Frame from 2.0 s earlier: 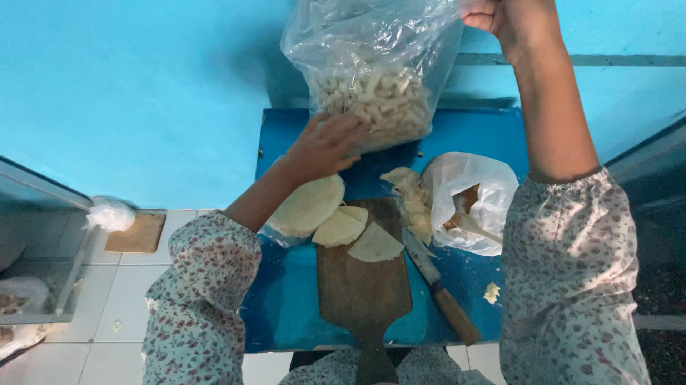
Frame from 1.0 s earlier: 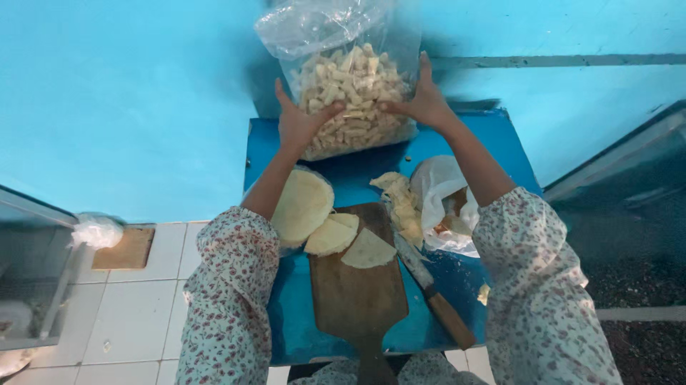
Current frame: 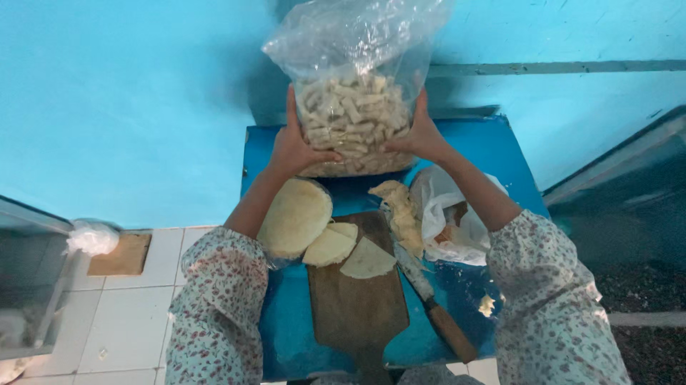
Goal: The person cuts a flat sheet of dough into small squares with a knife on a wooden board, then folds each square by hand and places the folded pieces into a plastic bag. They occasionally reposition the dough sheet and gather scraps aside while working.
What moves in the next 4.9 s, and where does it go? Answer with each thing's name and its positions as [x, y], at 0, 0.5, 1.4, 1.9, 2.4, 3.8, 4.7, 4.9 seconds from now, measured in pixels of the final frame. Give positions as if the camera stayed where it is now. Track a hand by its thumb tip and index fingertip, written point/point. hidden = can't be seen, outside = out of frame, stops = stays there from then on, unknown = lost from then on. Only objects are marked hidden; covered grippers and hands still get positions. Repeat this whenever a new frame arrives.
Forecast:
large clear bag of dough rolls: [354, 98] [354, 135] stops
white plastic bag of filling: [452, 217] [452, 217] [452, 217] [452, 217] [452, 217] [452, 217] [470, 227] [465, 206]
pale plastic spoon: [459, 234] [459, 234] [475, 249] [472, 242] [470, 245] [458, 252] [466, 255] [463, 255]
left hand: [352, 151]/[288, 66] [318, 155]/[255, 90] [369, 288]/[365, 266] [372, 293]/[364, 270] [385, 337]/[394, 288] unknown
right hand: [363, 143]/[412, 50] [420, 160]/[465, 83] [505, 263]/[519, 247] [481, 244]/[493, 218] [478, 244]/[481, 220] [483, 241]/[497, 217] [473, 245]/[492, 218] [479, 246]/[489, 223]

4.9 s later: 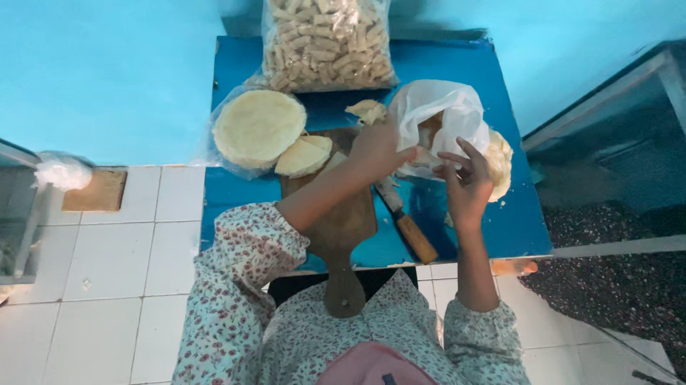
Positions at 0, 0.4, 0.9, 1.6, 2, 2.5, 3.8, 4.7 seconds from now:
pale plastic spoon: [430, 159] [441, 160] [438, 127] [436, 133] [444, 138] [408, 190] [357, 224] [426, 182]
thin wedge-shaped dough wrapper: [336, 163] [336, 163] [336, 163] [336, 163] [336, 163] [345, 172] [330, 218] [329, 217]
left hand: [420, 151]/[395, 124] [420, 129]/[406, 134] [387, 142]/[384, 149] [336, 189]/[329, 175] [328, 192]/[317, 178] [323, 183]/[326, 171] [316, 225]/[306, 207] [315, 225]/[310, 201]
right hand: [449, 162]/[461, 139] [464, 166]/[472, 146] [449, 143]/[451, 124] [455, 137]/[465, 113] [471, 141]/[486, 120] [448, 191]/[460, 171] [391, 228]/[400, 210] [463, 209]/[472, 208]

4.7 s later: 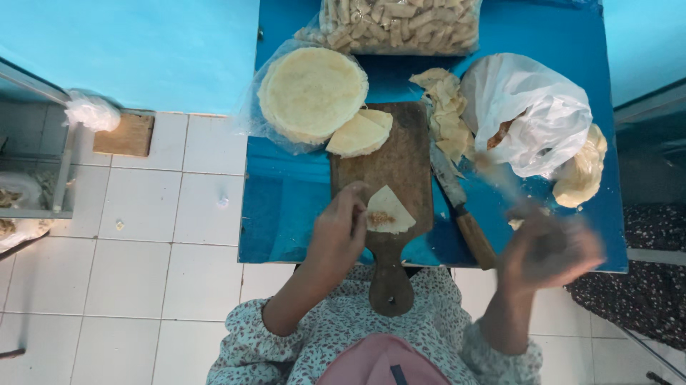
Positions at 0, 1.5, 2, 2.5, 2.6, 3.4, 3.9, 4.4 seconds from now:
pale plastic spoon: [502, 180] [519, 149] stops
left hand: [365, 214]/[363, 187] [379, 223]/[381, 195] [377, 225]/[380, 196] [373, 232]/[382, 206] [374, 235]/[383, 205] [375, 215]/[386, 187] [379, 223]/[377, 212] [376, 208]/[375, 205]
right hand: [544, 219]/[561, 221] [413, 222]/[434, 190] [387, 227]/[405, 203] [391, 241]/[404, 213] [395, 238]/[399, 215] [394, 219]/[403, 192] [393, 222]/[400, 203] [396, 210]/[404, 189]

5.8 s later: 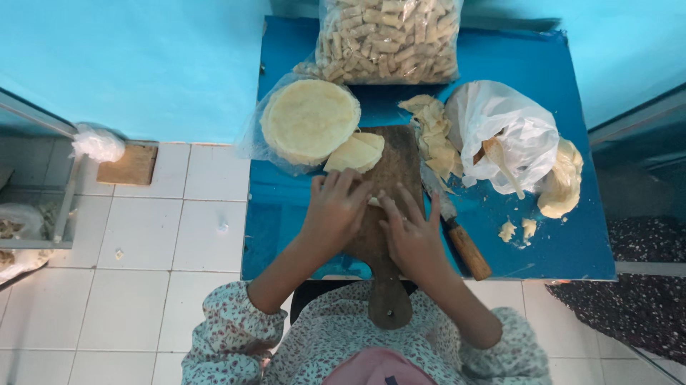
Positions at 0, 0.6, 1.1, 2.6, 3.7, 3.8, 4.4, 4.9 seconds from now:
large clear bag of dough rolls: [389, 37] [389, 37] outside [394, 28] stops
stack of dough wedges: [353, 155] [353, 155] [353, 155] [365, 153] [396, 223] [398, 212] [358, 158] [358, 158]
thin wedge-shaped dough wrapper: hidden hidden hidden hidden [338, 212] [322, 210] [378, 217] [379, 229]
left hand: [364, 202]/[367, 191] [328, 52]/[332, 38] outside [356, 173]/[352, 155] [325, 212]/[333, 209] [303, 207]/[313, 201] [369, 238]/[368, 225] [372, 234]/[376, 227]

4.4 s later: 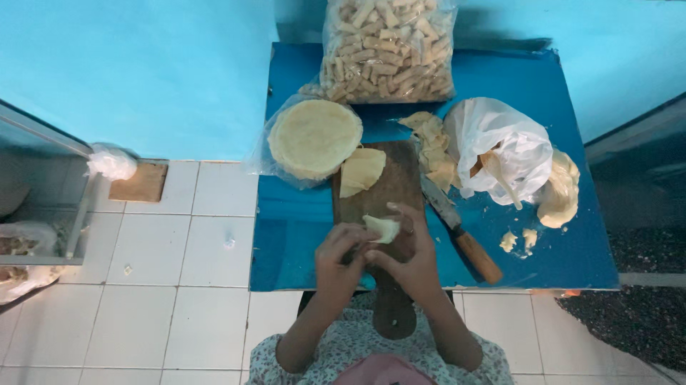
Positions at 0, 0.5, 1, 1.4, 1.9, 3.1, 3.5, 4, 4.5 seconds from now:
thin wedge-shaped dough wrapper: hidden hidden hidden [429, 211] [386, 200] stops
thin wedge-shaped dough wrapper: [381, 228] [382, 240] [388, 246] [350, 243] [367, 240] [400, 244] [395, 244] [398, 243] [363, 241]
left hand: [372, 248]/[371, 236] [376, 245]/[379, 238] [379, 258]/[378, 242] [340, 248]/[343, 238] [352, 249]/[359, 236] [391, 251]/[384, 236] [395, 257]/[388, 238] [394, 251]/[393, 241] [336, 230]/[342, 230]
right hand: [368, 255]/[391, 208] [407, 250]/[442, 234] [405, 250]/[426, 232] [443, 213]/[462, 201] [370, 266]/[382, 242] [417, 243]/[436, 222] [413, 249]/[436, 218] [406, 259]/[434, 223] [446, 242]/[468, 225]

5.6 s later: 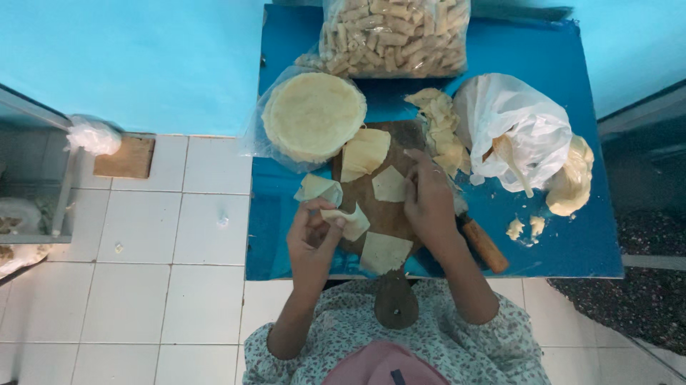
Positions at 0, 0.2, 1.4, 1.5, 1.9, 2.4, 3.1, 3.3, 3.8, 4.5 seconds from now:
thin wedge-shaped dough wrapper: [384, 253] [384, 253] [384, 253] [384, 253] [381, 255] [397, 235] [401, 204] stops
thin wedge-shaped dough wrapper: [349, 221] [351, 223] [404, 193] stops
curled dough wrapper piece: [318, 189] [318, 189] [318, 189] [318, 189] [318, 189] [318, 189] [318, 189] [330, 191] [395, 241] [416, 241]
left hand: [342, 222]/[332, 207] [344, 224]/[334, 208] [363, 205]/[352, 188] [359, 216]/[347, 200] [371, 244]/[359, 228] [395, 235]/[385, 223] [357, 202]/[349, 184] [316, 193]/[313, 180] [375, 232]/[367, 226] [389, 252]/[381, 216]
right hand: [411, 185]/[411, 154] [422, 183]/[423, 150] [391, 241]/[397, 219] [387, 241]/[385, 219] [389, 247]/[378, 215] [408, 237]/[423, 207] [421, 213]/[443, 192] [425, 217]/[443, 201] [381, 258]/[402, 217] [437, 226]/[447, 200]

